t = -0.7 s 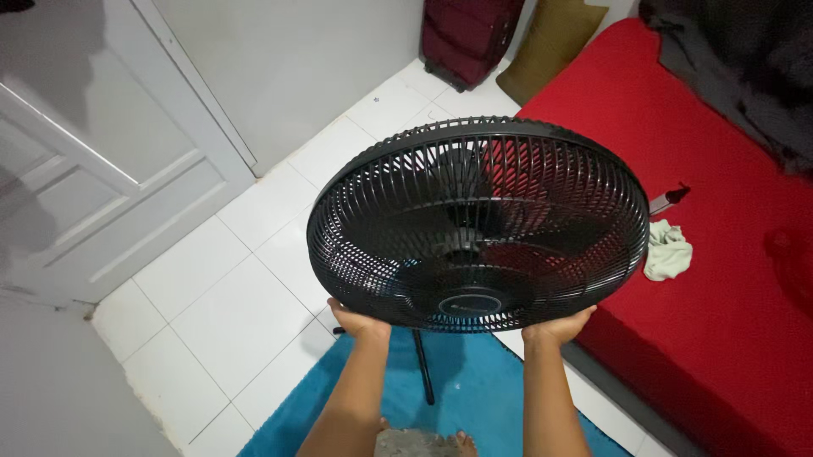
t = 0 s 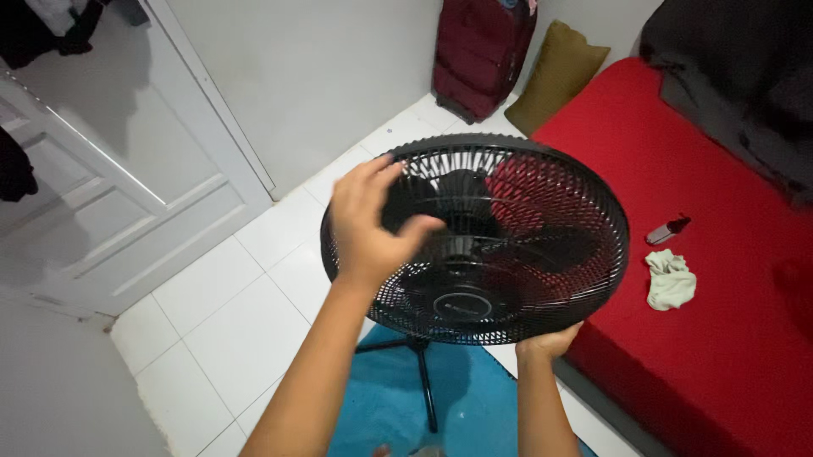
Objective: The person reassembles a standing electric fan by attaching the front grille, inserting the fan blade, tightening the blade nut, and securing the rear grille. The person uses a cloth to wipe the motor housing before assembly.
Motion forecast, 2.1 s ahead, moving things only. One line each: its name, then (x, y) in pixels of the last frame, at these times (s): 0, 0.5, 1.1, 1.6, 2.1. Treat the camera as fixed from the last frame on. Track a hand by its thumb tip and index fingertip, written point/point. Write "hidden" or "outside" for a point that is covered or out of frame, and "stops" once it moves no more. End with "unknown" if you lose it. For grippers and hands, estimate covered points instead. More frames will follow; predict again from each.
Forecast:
black round front fan grille: (470, 251) (466, 256) (468, 269) (462, 274) (457, 275)
left hand: (431, 221)/(392, 174) (527, 224)/(486, 137) (517, 226)/(479, 148) (514, 226)/(478, 150) (392, 197)/(359, 178)
right hand: (582, 314)/(570, 284) (578, 311)/(562, 291) (511, 244)/(551, 155) (511, 238)/(545, 162) (509, 229)/(561, 165)

